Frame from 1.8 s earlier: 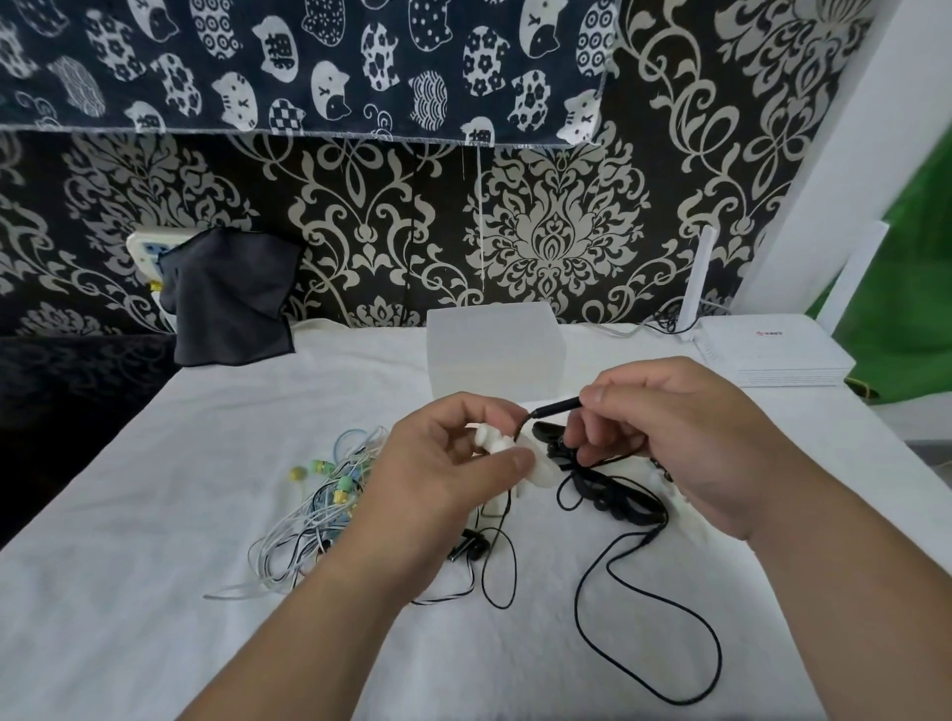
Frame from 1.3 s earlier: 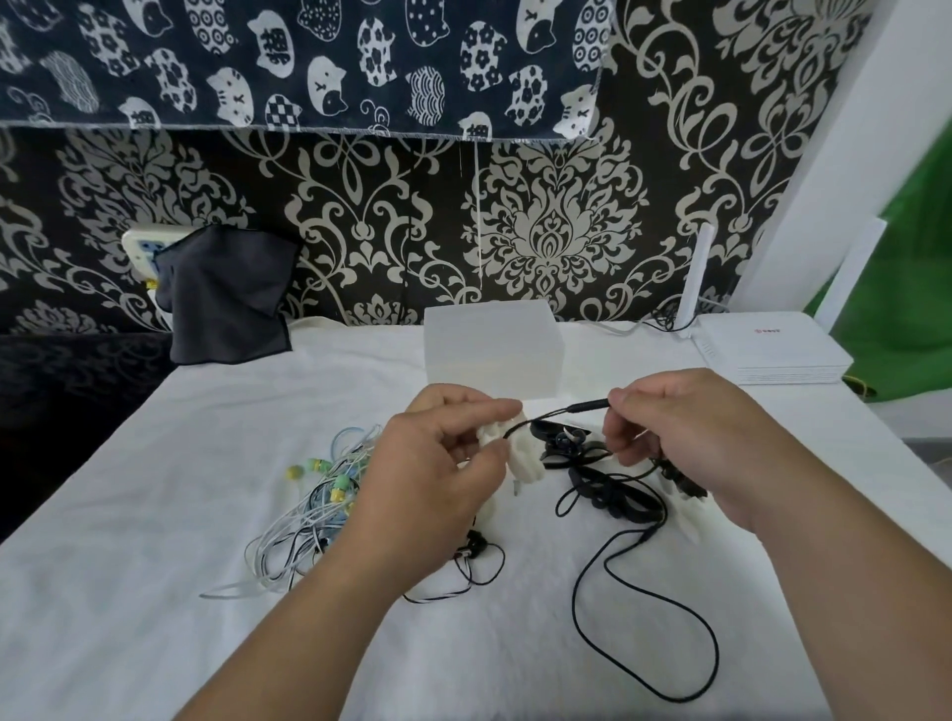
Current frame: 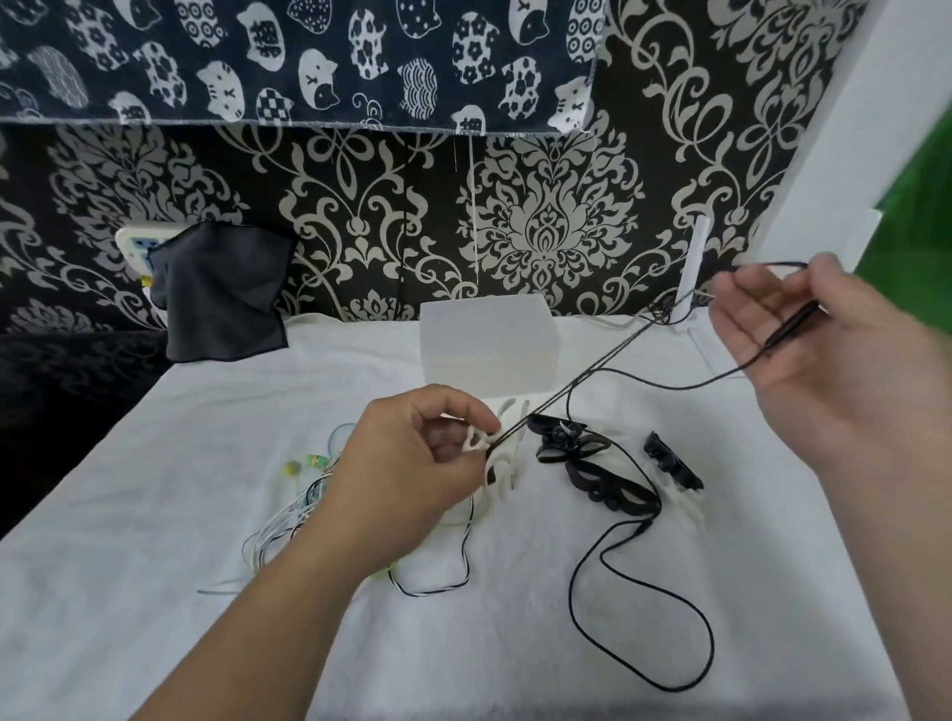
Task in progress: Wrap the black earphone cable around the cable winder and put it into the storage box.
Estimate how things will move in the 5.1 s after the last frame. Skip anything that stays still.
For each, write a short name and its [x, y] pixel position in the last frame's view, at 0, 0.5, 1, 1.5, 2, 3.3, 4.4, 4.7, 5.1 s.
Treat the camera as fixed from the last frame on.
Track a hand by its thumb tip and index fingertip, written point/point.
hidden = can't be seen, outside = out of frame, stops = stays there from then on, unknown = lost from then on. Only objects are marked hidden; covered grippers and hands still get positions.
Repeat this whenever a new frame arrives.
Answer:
black earphone cable: [602, 364] [609, 518] [613, 522] [614, 522] [615, 519] [558, 445] [541, 457] [534, 439] [477, 416]
white cable winder: [501, 446] [517, 460] [517, 455] [526, 454] [521, 438] [537, 479] [530, 472] [524, 447] [467, 414]
left hand: [481, 455]/[502, 433] [500, 466]/[524, 446] [500, 465]/[525, 439] [509, 469]/[532, 438] [517, 458]/[502, 410] [525, 508]/[528, 449] [517, 492]/[522, 448] [524, 480]/[509, 425] [464, 432]/[449, 385]
right hand: [809, 259]/[796, 284] [669, 349]/[673, 342] [567, 420]/[573, 453] [559, 374]/[563, 404] [545, 411]/[550, 458] [579, 375]/[569, 404] [553, 402]/[565, 445] [544, 410]/[555, 449] [507, 462]/[510, 512]

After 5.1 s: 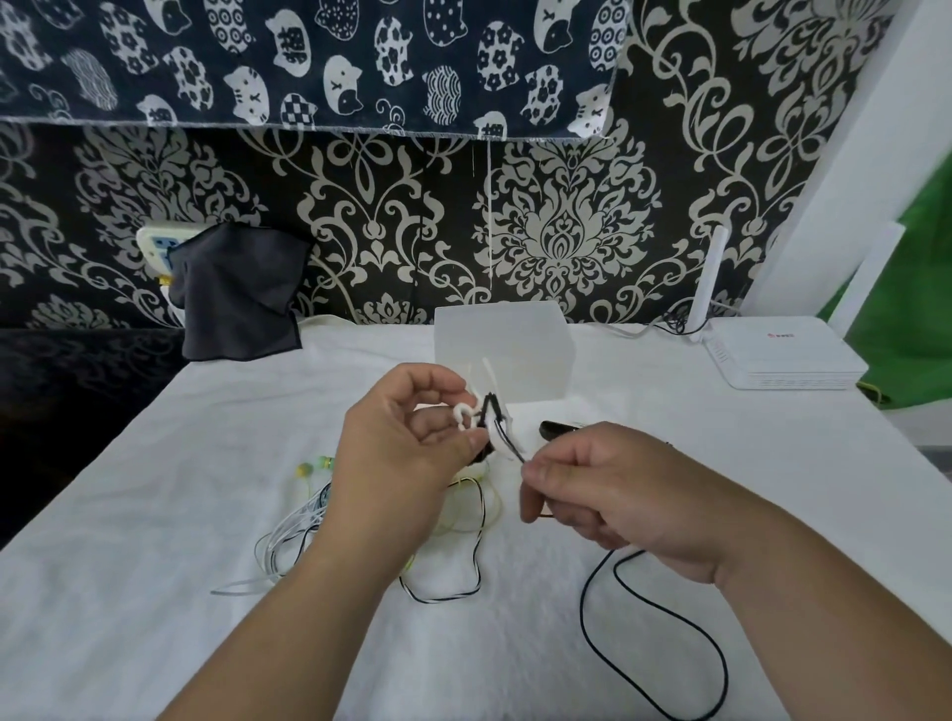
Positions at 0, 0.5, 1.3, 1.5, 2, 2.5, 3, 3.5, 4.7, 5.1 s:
black earphone cable: [495, 424] [537, 454] [499, 426] [510, 435] [585, 487] [521, 424] [532, 459] [527, 428] [515, 432] [558, 478]
white cable winder: [485, 421] [522, 458] [485, 422] [495, 435] [567, 490] [508, 431] [516, 464] [515, 433] [501, 440] [542, 481]
left hand: [481, 439]/[467, 391] [512, 478]/[525, 441] [486, 443]/[472, 397] [488, 451]/[490, 407] [556, 516]/[561, 467] [508, 450]/[487, 404] [508, 475]/[523, 441] [514, 456]/[497, 412] [489, 458]/[491, 415] [530, 493]/[539, 456]
right hand: [524, 470]/[527, 522] [563, 426]/[564, 451] [528, 478]/[519, 522] [551, 426]/[550, 479] [593, 375]/[610, 430] [531, 458]/[533, 522] [545, 434]/[544, 480] [542, 463]/[539, 512] [525, 473]/[530, 517] [573, 402]/[580, 434]

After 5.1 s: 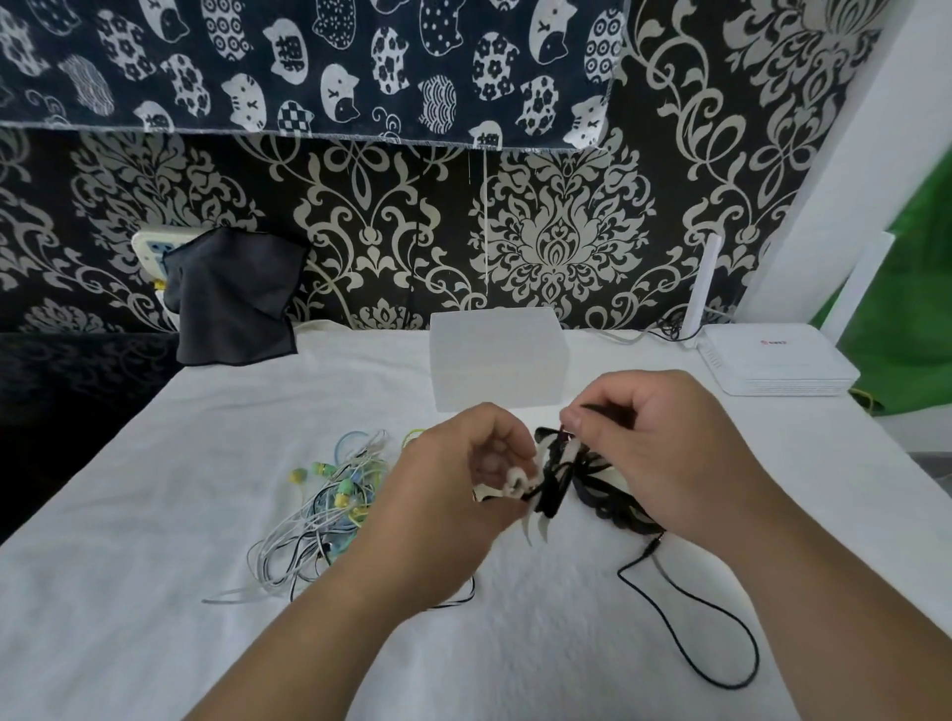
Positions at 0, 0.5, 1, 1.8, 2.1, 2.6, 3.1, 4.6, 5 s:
black earphone cable: [552, 485] [503, 426] [520, 446] [534, 448] [497, 423] [548, 475] [547, 458] [496, 420] [520, 464]
white cable winder: [535, 488] [489, 434] [503, 452] [523, 451] [485, 432] [533, 476] [535, 464] [484, 431] [507, 464]
left hand: [524, 500]/[533, 463] [487, 454]/[471, 411] [498, 471]/[498, 427] [520, 472]/[501, 421] [481, 453]/[468, 406] [518, 490]/[529, 450] [530, 488]/[520, 438] [480, 450]/[464, 404] [490, 471]/[512, 444]
right hand: [567, 409]/[574, 441] [515, 487]/[514, 542] [527, 483]/[544, 546] [540, 467]/[538, 515] [524, 473]/[521, 525] [565, 404]/[574, 447] [541, 439]/[556, 494] [527, 477]/[518, 521] [530, 438]/[531, 481]

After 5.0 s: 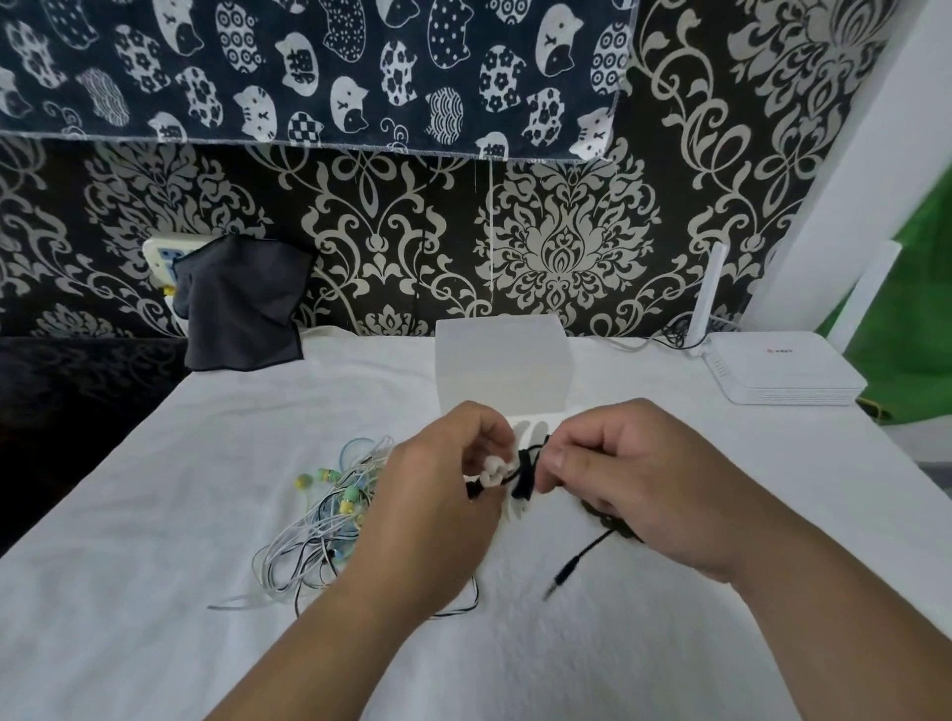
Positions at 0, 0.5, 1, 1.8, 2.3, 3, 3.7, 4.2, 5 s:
black earphone cable: [525, 473] [475, 432] [492, 441] [541, 465] [567, 481] [531, 474] [549, 502] [542, 497] [540, 413]
white cable winder: [512, 473] [470, 441] [485, 448] [526, 471] [553, 485] [519, 470] [539, 483] [542, 477] [514, 434]
left hand: [495, 479]/[518, 453] [466, 448]/[457, 412] [484, 454]/[469, 413] [514, 487]/[529, 437] [544, 510]/[534, 439] [508, 477]/[528, 435] [518, 498]/[550, 443] [489, 501]/[547, 423] [528, 470]/[528, 424]
right hand: [535, 447]/[536, 490] [601, 485]/[644, 507] [553, 529]/[603, 546] [576, 501]/[620, 529] [584, 422]/[579, 458] [539, 460]/[543, 508] [566, 431]/[561, 468] [562, 441]/[553, 475] [536, 424]/[523, 450]

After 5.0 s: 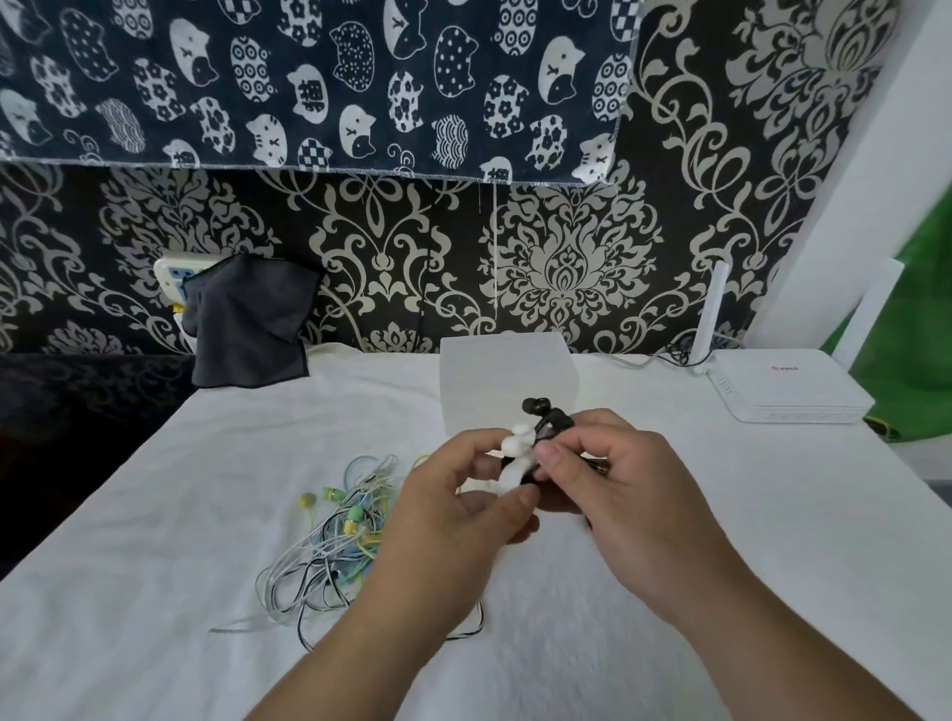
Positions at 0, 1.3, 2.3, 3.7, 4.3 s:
black earphone cable: [544, 434] [517, 447] [520, 446] [516, 458] [514, 478]
white cable winder: [519, 455] [501, 472] [505, 479] [514, 470] [511, 490]
left hand: [533, 491]/[533, 445] [521, 470]/[535, 452] [493, 448]/[508, 462] [493, 454]/[511, 448] [505, 479]/[514, 473]
right hand: [541, 445]/[528, 471] [524, 469]/[517, 467] [527, 469]/[531, 462] [536, 457]/[534, 445] [529, 477]/[526, 457]

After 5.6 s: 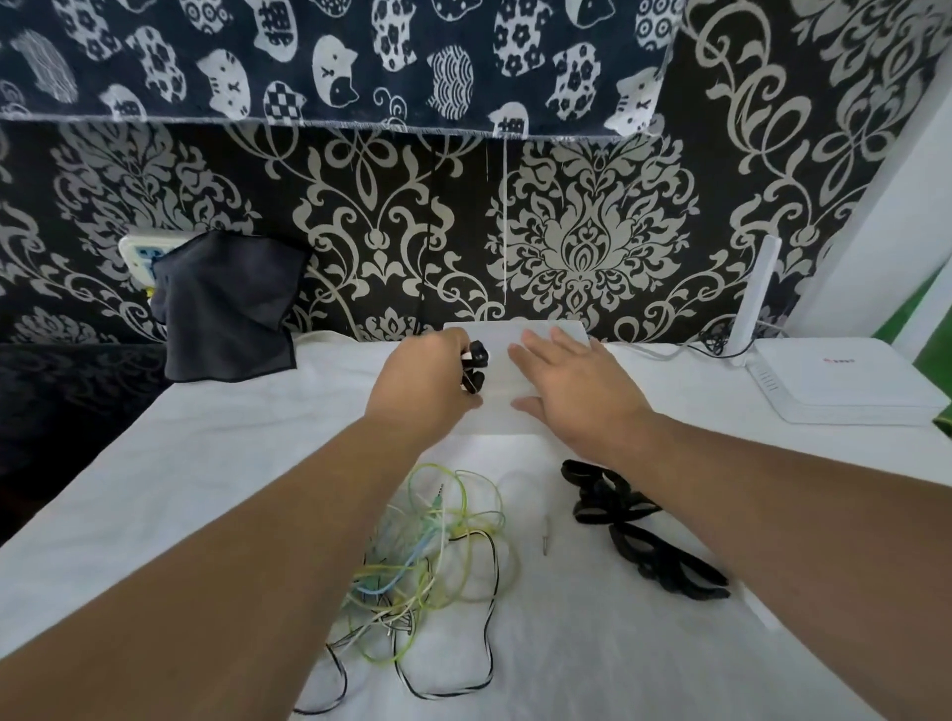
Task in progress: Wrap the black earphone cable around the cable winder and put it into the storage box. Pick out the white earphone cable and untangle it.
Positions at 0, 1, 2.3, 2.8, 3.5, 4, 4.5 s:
black earphone cable: [473, 372] [448, 322] [496, 406] [477, 407] [447, 408] stops
white cable winder: [470, 370] [454, 309] hidden hidden [443, 406] stops
tangle of white and colored earphone cables: [414, 572] [414, 572] [414, 572] [414, 572] [414, 572] [352, 576] [396, 554]
left hand: [482, 398]/[469, 360] [471, 320]/[436, 312] [500, 394]/[475, 384] [473, 408]/[457, 394] [407, 364]/[440, 369] [449, 518]/[436, 534] [384, 463]/[418, 481]
right hand: [513, 395]/[512, 342] [562, 365]/[600, 336] [558, 403]/[560, 331] [559, 402]/[563, 333] [566, 382]/[554, 342] [562, 560]/[536, 517] [511, 516]/[490, 484]

